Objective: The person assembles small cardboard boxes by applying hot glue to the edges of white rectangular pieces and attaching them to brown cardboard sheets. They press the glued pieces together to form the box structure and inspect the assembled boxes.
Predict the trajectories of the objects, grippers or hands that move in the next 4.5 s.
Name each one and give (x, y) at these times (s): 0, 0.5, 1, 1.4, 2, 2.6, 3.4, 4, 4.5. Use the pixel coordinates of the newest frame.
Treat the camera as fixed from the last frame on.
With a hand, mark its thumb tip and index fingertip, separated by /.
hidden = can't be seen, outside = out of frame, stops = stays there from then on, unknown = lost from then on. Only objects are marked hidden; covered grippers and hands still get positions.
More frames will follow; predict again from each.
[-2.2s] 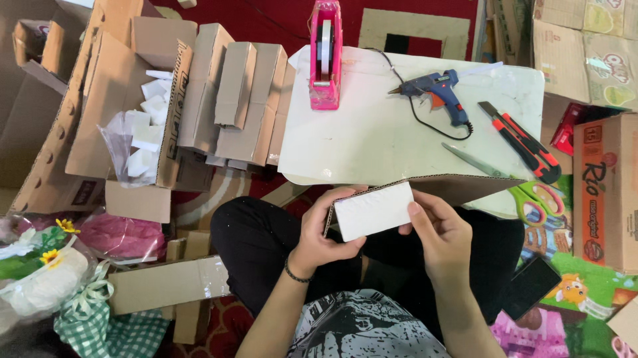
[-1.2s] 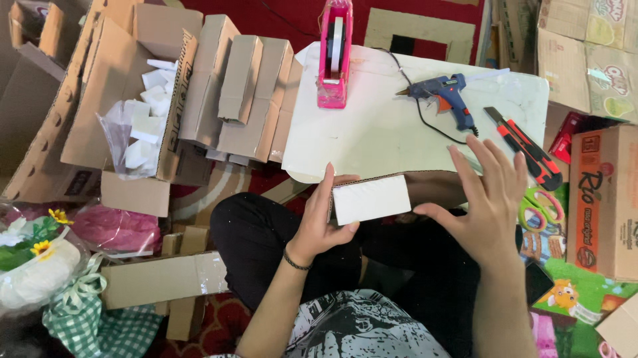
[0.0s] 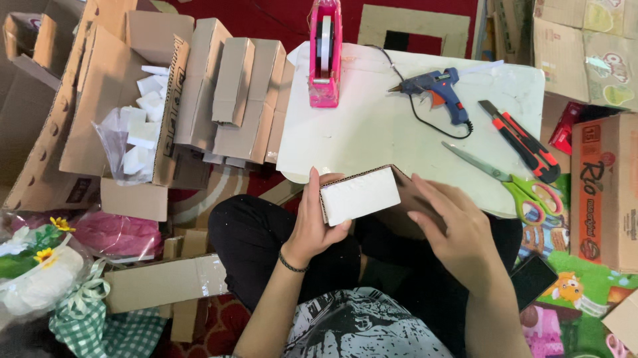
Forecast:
brown cardboard sheet with white foam piece attached: (379, 197) (385, 210) (383, 211) (389, 192) (372, 194) (371, 200) stops
blue hot glue gun: (439, 89) (439, 89) (439, 89) (439, 89) (433, 85) (480, 69) (404, 113) stops
left hand: (350, 219)/(312, 167) (356, 223)/(314, 173) (352, 228)/(310, 177) (335, 174)/(317, 131) (285, 144)/(289, 139) (316, 130)/(295, 122) (318, 122)/(297, 121) stops
right hand: (411, 213)/(414, 178) (396, 236)/(402, 184) (403, 240)/(399, 193) (489, 181)/(470, 145) (429, 116)/(452, 92) (470, 102)/(478, 84) (400, 111)/(419, 139) (396, 108)/(407, 142) (397, 109)/(410, 139)

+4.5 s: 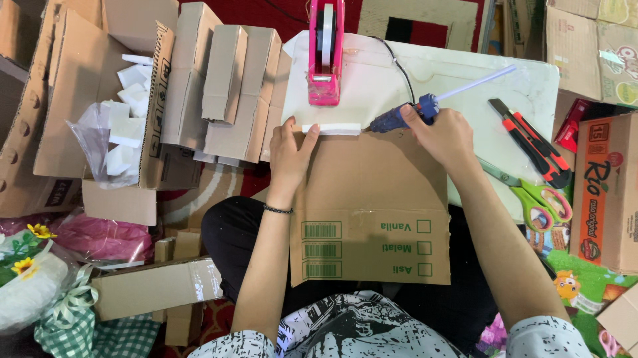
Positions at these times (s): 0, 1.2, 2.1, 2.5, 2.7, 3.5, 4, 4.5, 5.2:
blue hot glue gun: (408, 114) (415, 114) (431, 114) (438, 115) (440, 115) (409, 116) (405, 116) (409, 116) (418, 116)
right hand: (402, 110)/(415, 141) (403, 115)/(439, 136) (419, 112)/(457, 137) (424, 114)/(465, 138) (430, 115)/(467, 140) (405, 112)/(419, 142) (402, 112)/(417, 143) (406, 112)/(422, 142) (416, 110)/(433, 137)

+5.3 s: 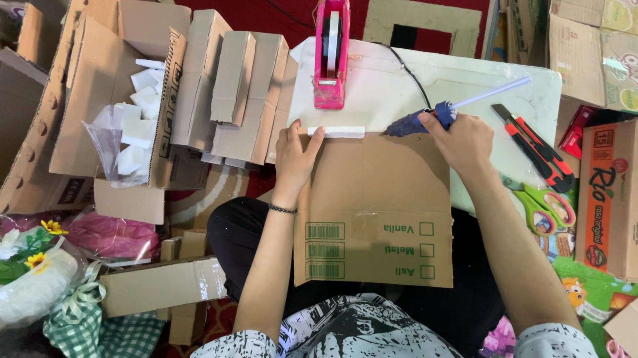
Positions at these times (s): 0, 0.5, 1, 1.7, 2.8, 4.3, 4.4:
blue hot glue gun: (424, 119) (433, 119) (441, 120) (432, 119) (403, 121) (445, 120) (446, 120)
right hand: (423, 113)/(440, 140) (434, 114)/(452, 140) (442, 114)/(462, 140) (429, 116)/(461, 141) (397, 119)/(432, 141) (441, 117)/(474, 139) (441, 117)/(475, 141)

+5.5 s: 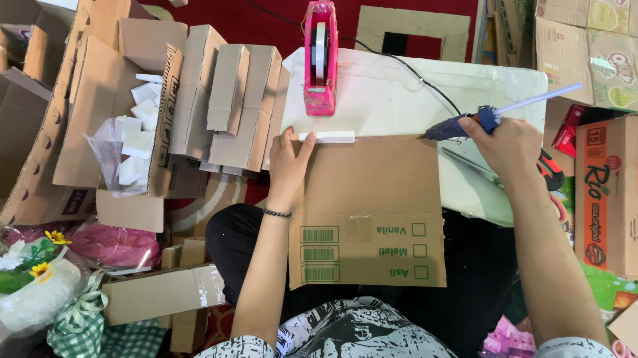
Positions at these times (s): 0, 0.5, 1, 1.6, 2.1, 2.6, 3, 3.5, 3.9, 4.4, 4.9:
blue hot glue gun: (465, 123) (477, 125) (480, 126) (447, 122) (425, 122) (430, 121) (438, 121) (449, 122) (459, 122) (470, 123) (479, 121)
right hand: (463, 120)/(498, 147) (473, 120)/(507, 148) (480, 120)/(517, 151) (448, 124)/(447, 135) (429, 120)/(447, 142) (433, 118)/(456, 141) (435, 119)/(466, 139) (446, 122)/(482, 139) (457, 121)/(495, 143) (470, 122)/(509, 146) (475, 122)/(516, 147)

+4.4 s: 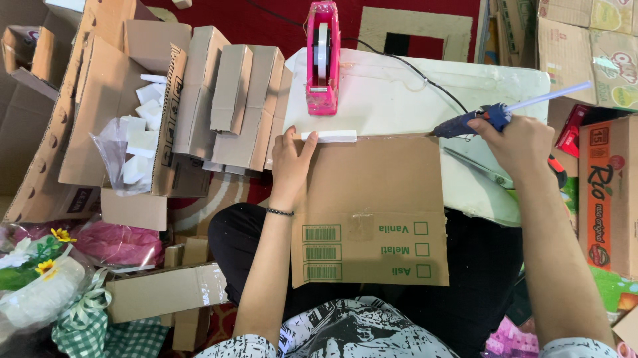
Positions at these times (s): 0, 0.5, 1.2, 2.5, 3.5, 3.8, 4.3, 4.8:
brown cardboard sheet with white foam piece attached: (368, 210) (368, 209) (370, 209) (377, 209) (390, 210) (393, 214) stops
blue hot glue gun: (473, 122) (481, 121) (481, 121) (467, 84) (465, 97) stops
left hand: (313, 134)/(295, 128) (314, 133)/(295, 127) (315, 133)/(295, 129) (318, 141)/(303, 135) (325, 188)/(315, 161) (336, 193)/(321, 157) (364, 211)/(339, 167) (373, 214)/(347, 169)
right hand: (472, 121)/(511, 146) (477, 121)/(519, 146) (476, 123)/(519, 147) (457, 89)/(471, 95) (446, 244)/(448, 215) (444, 213)/(430, 190) (437, 190)/(407, 149) (431, 192)/(412, 153)

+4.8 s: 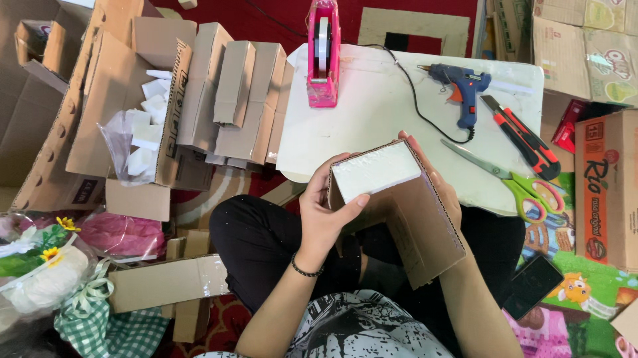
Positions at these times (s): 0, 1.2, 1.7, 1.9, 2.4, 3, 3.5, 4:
brown cardboard sheet with white foam piece attached: (395, 201) (397, 199) (402, 207) (402, 201) (390, 198) (388, 209) (392, 217) (383, 219)
left hand: (373, 197)/(347, 154) (372, 224)/(359, 174) (390, 246)/(367, 178) (383, 235)/(356, 174) (386, 253)/(358, 207) (390, 259)/(357, 164) (397, 269)/(360, 167) (374, 270)/(339, 165)
right hand: (429, 175)/(411, 139) (453, 187)/(428, 139) (462, 198)/(433, 147) (544, 214)/(487, 172) (404, 218)/(389, 193) (398, 230)/(396, 204) (405, 219)/(395, 201) (537, 216)/(501, 209)

